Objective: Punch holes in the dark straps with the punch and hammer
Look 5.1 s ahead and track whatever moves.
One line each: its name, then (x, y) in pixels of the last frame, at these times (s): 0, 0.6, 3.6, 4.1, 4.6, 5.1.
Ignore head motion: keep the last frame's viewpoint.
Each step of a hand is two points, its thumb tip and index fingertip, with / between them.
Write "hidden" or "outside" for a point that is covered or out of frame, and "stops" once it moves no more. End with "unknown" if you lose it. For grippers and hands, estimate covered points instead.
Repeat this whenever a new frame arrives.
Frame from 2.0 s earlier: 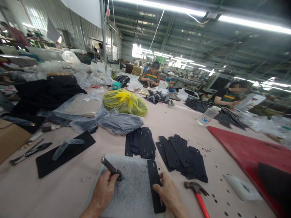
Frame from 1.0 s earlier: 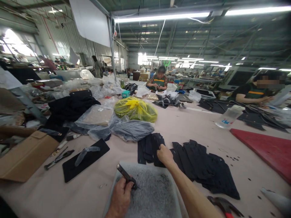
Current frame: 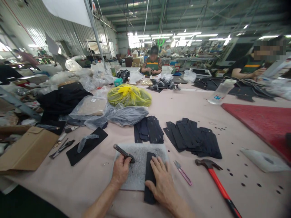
metal hole punch: (124, 153) (145, 153) (153, 158) (146, 157) (139, 155) (132, 154)
red-handled claw hammer: (218, 184) (218, 184) hidden hidden hidden (233, 191)
dark strap: (151, 178) (151, 184) (152, 186) (151, 186) stops
left hand: (129, 157)/(131, 156) (148, 156)/(152, 157) (150, 162)/(152, 162) unknown
right hand: (150, 182)/(150, 162) (150, 192)/(150, 169) unknown

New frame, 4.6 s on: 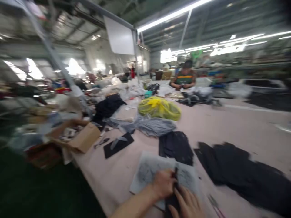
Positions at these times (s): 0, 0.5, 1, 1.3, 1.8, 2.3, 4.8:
metal hole punch: (165, 169) (158, 165) (163, 169) (169, 171) (170, 173) (171, 175) (181, 185)
red-handled claw hammer: hidden outside outside outside outside outside (223, 206)
dark strap: (175, 208) (174, 208) (177, 174) (178, 175) (179, 174) (180, 175) (177, 172)

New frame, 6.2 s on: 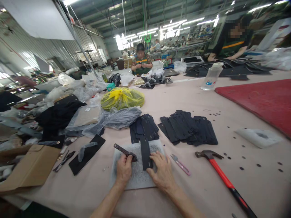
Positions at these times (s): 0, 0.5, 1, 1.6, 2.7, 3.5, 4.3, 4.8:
metal hole punch: hidden hidden (125, 154) (125, 153) (125, 153) (139, 149) (145, 149) (147, 150)
red-handled claw hammer: (223, 177) (223, 177) (223, 177) (223, 177) (223, 177) (223, 177) (223, 177) (203, 160)
dark strap: hidden hidden hidden (146, 128) (149, 172) (148, 175) stops

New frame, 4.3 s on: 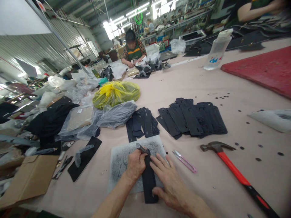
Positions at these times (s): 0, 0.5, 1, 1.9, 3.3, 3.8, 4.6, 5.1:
metal hole punch: (143, 150) (146, 150) (145, 149) (145, 149) (125, 151) (131, 160) (134, 162) (135, 166)
red-handled claw hammer: (233, 170) (214, 158) (185, 140) (166, 145) (235, 169) stops
dark strap: (149, 178) (148, 179) (148, 179) (148, 179) (143, 163) (141, 155) stops
left hand: (143, 153)/(148, 150) (144, 155)/(147, 153) (143, 155)/(146, 155) (143, 155)/(145, 155) (131, 155)/(134, 154) (136, 164)/(141, 163) (140, 164)/(144, 162) (141, 166)/(145, 162)

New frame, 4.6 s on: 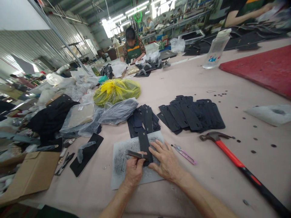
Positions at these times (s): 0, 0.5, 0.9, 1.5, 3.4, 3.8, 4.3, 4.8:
metal hole punch: (137, 156) (138, 159) (138, 157) (134, 154) (147, 157) (148, 156) (147, 158) (146, 155)
red-handled claw hammer: (234, 160) (234, 160) (234, 160) (234, 160) (210, 149) hidden (156, 176) (229, 164)
left hand: (143, 158)/(146, 155) (144, 159)/(148, 155) (143, 159)/(148, 155) (141, 157)/(145, 154) (145, 160)/(148, 161) (145, 160)/(148, 161) (145, 161)/(148, 161) (144, 160)/(148, 159)
right hand: (152, 165)/(149, 149) (151, 164)/(149, 149) (152, 164)/(149, 149) (151, 165)/(149, 149) (201, 171)/(202, 167) (198, 173)/(198, 179) (191, 180)/(198, 182) (234, 170)/(234, 175)

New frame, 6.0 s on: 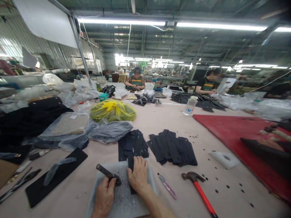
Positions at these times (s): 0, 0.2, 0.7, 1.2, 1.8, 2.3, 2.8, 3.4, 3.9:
dark strap: (132, 174) (138, 172) (157, 145) (168, 143) hidden hidden hidden hidden hidden
dark strap: hidden hidden hidden hidden hidden hidden (134, 143) (135, 149) (137, 193)
pile of dark straps: (172, 148) (172, 148) (171, 146) (181, 148) stops
right hand: (130, 169)/(134, 157) (144, 165)/(143, 152) (153, 151)/(155, 141) (165, 149)/(162, 143) (134, 147)/(140, 138) (142, 142)/(144, 142) (134, 149)/(137, 145) (140, 147)/(138, 147) (141, 193)/(133, 193)

